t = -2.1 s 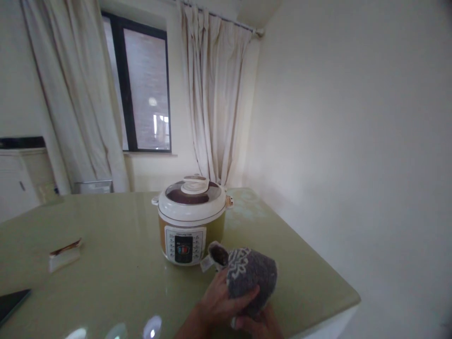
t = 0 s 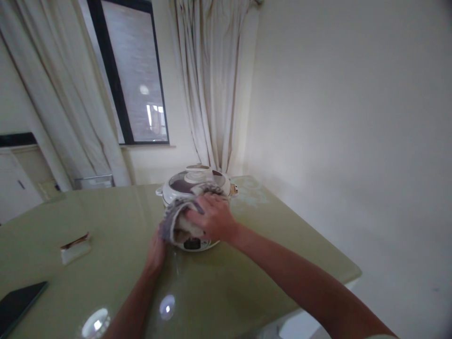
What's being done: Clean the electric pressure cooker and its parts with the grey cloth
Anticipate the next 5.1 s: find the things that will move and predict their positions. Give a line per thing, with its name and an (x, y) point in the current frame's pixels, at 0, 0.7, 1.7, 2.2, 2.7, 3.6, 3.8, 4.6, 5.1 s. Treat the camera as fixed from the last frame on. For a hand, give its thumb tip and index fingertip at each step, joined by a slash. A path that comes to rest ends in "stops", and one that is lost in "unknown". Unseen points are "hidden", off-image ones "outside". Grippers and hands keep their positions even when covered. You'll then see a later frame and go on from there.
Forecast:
grey patterned cloth: (185, 217) (233, 185) (203, 193) (195, 192) (187, 191) (197, 224) (192, 242) (195, 233) (193, 233)
right hand: (188, 227)/(187, 213) (229, 176)/(230, 168) (199, 201)/(200, 186) unknown

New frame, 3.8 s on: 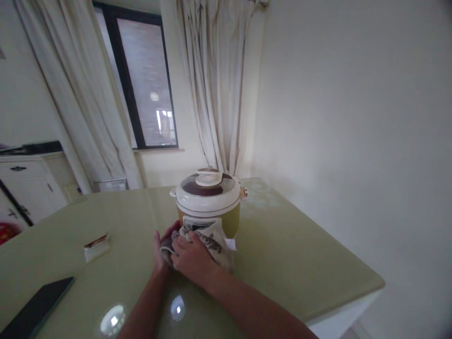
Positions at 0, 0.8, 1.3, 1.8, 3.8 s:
grey patterned cloth: (203, 245) (206, 236) (204, 235) (190, 241) (179, 247)
right hand: (172, 256)/(175, 255) (178, 240)/(180, 236) (206, 240)/(208, 226) (192, 240)/(196, 226) (194, 172)/(201, 171)

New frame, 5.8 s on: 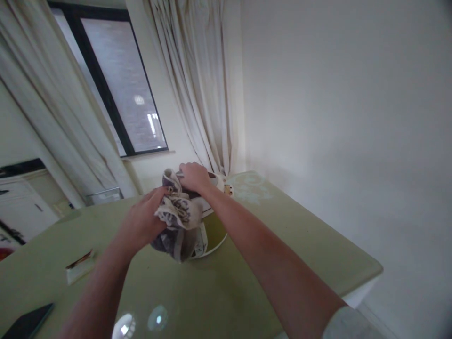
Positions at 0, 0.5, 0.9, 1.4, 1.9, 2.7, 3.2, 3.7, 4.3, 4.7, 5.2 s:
grey patterned cloth: (178, 217) (179, 217) (180, 218) (153, 216) (155, 228) (159, 244) stops
white and gold electric pressure cooker: (198, 217) (194, 214) (198, 214) (195, 215) (193, 216) (193, 217) (190, 215) (185, 217) (185, 217) (190, 216) (192, 217)
right hand: (176, 174)/(182, 172) (174, 176)/(182, 172) (173, 175)/(182, 171) (173, 175)/(182, 172) (174, 175)/(182, 172) (174, 176)/(182, 173) (157, 185)/(161, 188) (141, 198)/(144, 203) (144, 199)/(150, 202) (166, 182)/(167, 178) (174, 175)/(184, 173)

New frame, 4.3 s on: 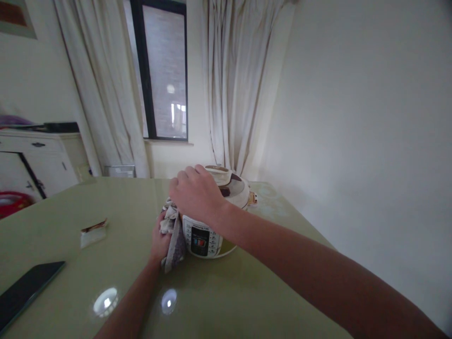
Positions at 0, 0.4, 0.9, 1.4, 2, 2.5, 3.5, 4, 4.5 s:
grey patterned cloth: (173, 235) (173, 235) (173, 234) (186, 230) (189, 191) (174, 244) (196, 209) (193, 229) (174, 245)
left hand: (175, 226)/(172, 212) (174, 227)/(171, 212) (173, 227)/(170, 213) (190, 229)/(183, 216) (195, 178)/(191, 168) (178, 225)/(174, 219) (197, 191)/(195, 179) (196, 240)/(197, 237) (175, 231)/(171, 221)
right hand: (178, 185)/(181, 190) (197, 173)/(197, 169) (203, 168)/(212, 168) stops

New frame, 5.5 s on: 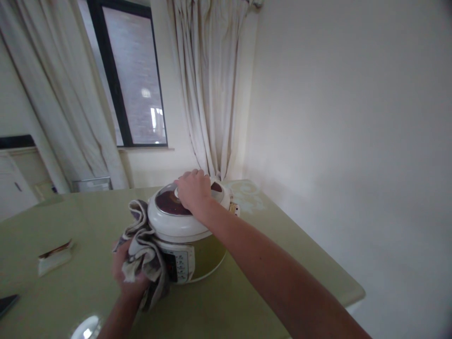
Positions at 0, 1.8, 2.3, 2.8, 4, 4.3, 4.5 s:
grey patterned cloth: (145, 252) (143, 236) (156, 249) (183, 224) (185, 225) (186, 225) (179, 234)
white and gold electric pressure cooker: (189, 232) (191, 231) (192, 231) (195, 229) stops
left hand: (151, 254)/(137, 243) (147, 229)/(140, 218) (152, 236)/(142, 226) (191, 203)/(184, 193) (192, 200)/(187, 192) (194, 201)/(187, 192) (186, 209)/(183, 193)
right hand: (175, 181)/(186, 181) (176, 179)/(186, 179) (176, 179)/(186, 179) (193, 178)/(187, 177) (194, 178)/(190, 176) (193, 178)/(190, 177) (187, 180)/(189, 177)

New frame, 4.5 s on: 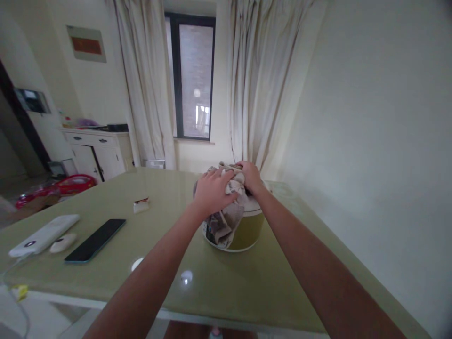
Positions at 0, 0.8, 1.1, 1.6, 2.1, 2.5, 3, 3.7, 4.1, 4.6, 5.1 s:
grey patterned cloth: (226, 209) (214, 211) (238, 211) (236, 246) (273, 209) (223, 185) (211, 189) (257, 174) (212, 187) (223, 200) (260, 178)
left hand: (233, 192)/(232, 179) (216, 205)/(212, 196) (250, 234)/(250, 225) (242, 253)/(243, 244) (231, 226)/(214, 201) (228, 236)/(200, 213) stops
right hand: (233, 170)/(234, 167) (226, 166)/(232, 168) (239, 157)/(237, 165) (244, 244)/(245, 227) (269, 208)/(278, 193) (223, 200)/(228, 183) (219, 192)/(217, 179) (254, 178)/(261, 174) (214, 194)/(218, 183) (227, 203)/(220, 188) (261, 176)/(263, 168)

